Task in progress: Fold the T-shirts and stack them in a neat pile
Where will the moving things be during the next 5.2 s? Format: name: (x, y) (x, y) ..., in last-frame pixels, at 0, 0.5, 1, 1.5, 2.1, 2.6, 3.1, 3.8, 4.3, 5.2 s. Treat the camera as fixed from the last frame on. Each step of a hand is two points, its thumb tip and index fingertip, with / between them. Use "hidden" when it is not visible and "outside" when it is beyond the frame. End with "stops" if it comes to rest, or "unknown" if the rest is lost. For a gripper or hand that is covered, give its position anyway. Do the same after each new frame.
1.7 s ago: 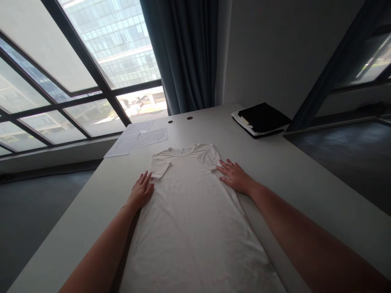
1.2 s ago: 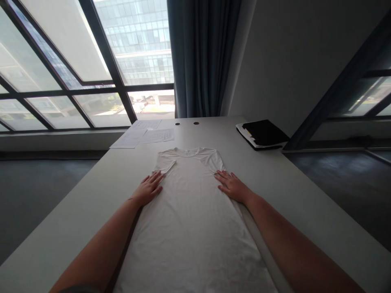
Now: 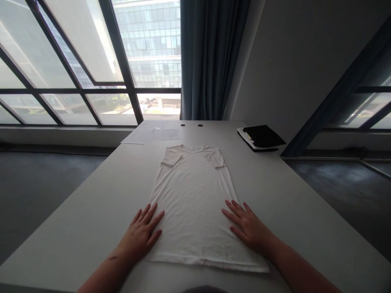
white T-shirt: (194, 194) (194, 194) (182, 201) (182, 199) (198, 200) (197, 193) (200, 195) (197, 191) (189, 195) (188, 193)
left hand: (158, 229)/(164, 212) (139, 232)/(138, 232) (135, 241)/(136, 235) (126, 238)/(125, 243) (172, 257)/(172, 250) (176, 239)/(182, 215) (216, 242)/(220, 234) (227, 247)/(225, 245) (179, 269)/(181, 256) (176, 252)/(176, 257)
right hand: (230, 226)/(221, 210) (208, 193)/(206, 192) (160, 154)/(162, 151) (163, 149)/(164, 149) (187, 153)/(188, 151) (182, 154)/(185, 148) (212, 149)/(212, 148) (212, 147)/(211, 146) (186, 155)/(187, 150) (202, 181)/(197, 176)

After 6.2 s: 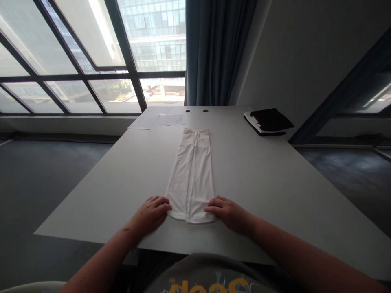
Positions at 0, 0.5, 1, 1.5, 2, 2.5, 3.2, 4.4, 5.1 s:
white T-shirt: (192, 169) (192, 171) (193, 174) (194, 170) (194, 169) (194, 170) (198, 186) (198, 177) (198, 185)
left hand: (163, 211)/(170, 210) (170, 211)/(172, 209) (160, 219)/(174, 220) (176, 179)/(176, 180) (173, 175)/(173, 172) (177, 196)/(174, 198) (181, 161)/(180, 159) (184, 137)/(184, 133) (181, 162)/(184, 161)
right hand: (214, 211)/(204, 212) (210, 214)/(205, 212) (212, 230)/(209, 230) (212, 179)/(212, 182) (214, 176)/(214, 177) (211, 202)/(215, 205) (209, 168)/(210, 171) (208, 135)/(210, 136) (214, 161)/(209, 161)

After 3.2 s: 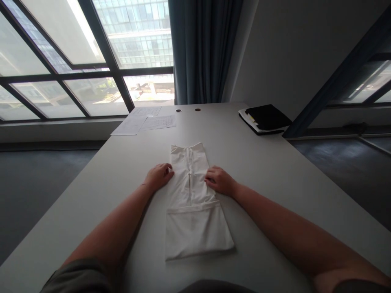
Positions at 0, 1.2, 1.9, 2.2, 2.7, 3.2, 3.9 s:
white T-shirt: (193, 202) (193, 191) (194, 201) (193, 199) (194, 201) (194, 198) (192, 197)
left hand: (172, 173)/(172, 170) (174, 143)/(174, 138) (172, 175)/(175, 173) (172, 165)/(174, 165) (171, 157)/(172, 156) (174, 155)/(173, 154) (169, 173)/(171, 163)
right hand: (205, 180)/(207, 183) (202, 140)/(204, 141) (210, 171)/(204, 172) (212, 166)/(207, 168) (205, 155)/(203, 154) (206, 152)/(205, 154) (204, 169)/(203, 159)

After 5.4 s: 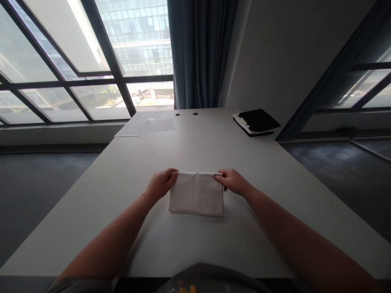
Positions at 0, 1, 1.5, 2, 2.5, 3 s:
left hand: (176, 175)/(178, 175) (178, 174)/(178, 175) (175, 174)/(175, 175) (189, 181)/(190, 173) (179, 186)/(176, 174) (172, 176)/(173, 172)
right hand: (213, 178)/(216, 183) (211, 175)/(212, 177) (210, 171)/(209, 173) (203, 177)/(200, 166) (207, 184)/(209, 171) (208, 177)/(211, 171)

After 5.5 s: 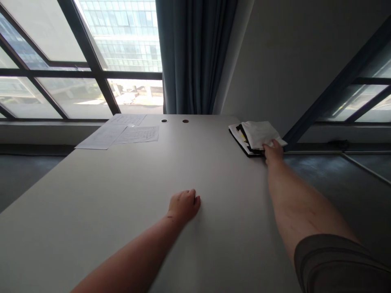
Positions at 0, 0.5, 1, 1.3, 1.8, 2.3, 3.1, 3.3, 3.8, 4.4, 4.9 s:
left hand: (196, 197)/(193, 200) (195, 196)/(193, 199) (184, 184)/(180, 185) (161, 178)/(158, 181) (147, 196)/(145, 199) (150, 198)/(147, 202) (153, 193)/(154, 183) (152, 193)/(154, 184) (153, 194)/(154, 184) (154, 192)/(154, 181) (154, 192)/(153, 181)

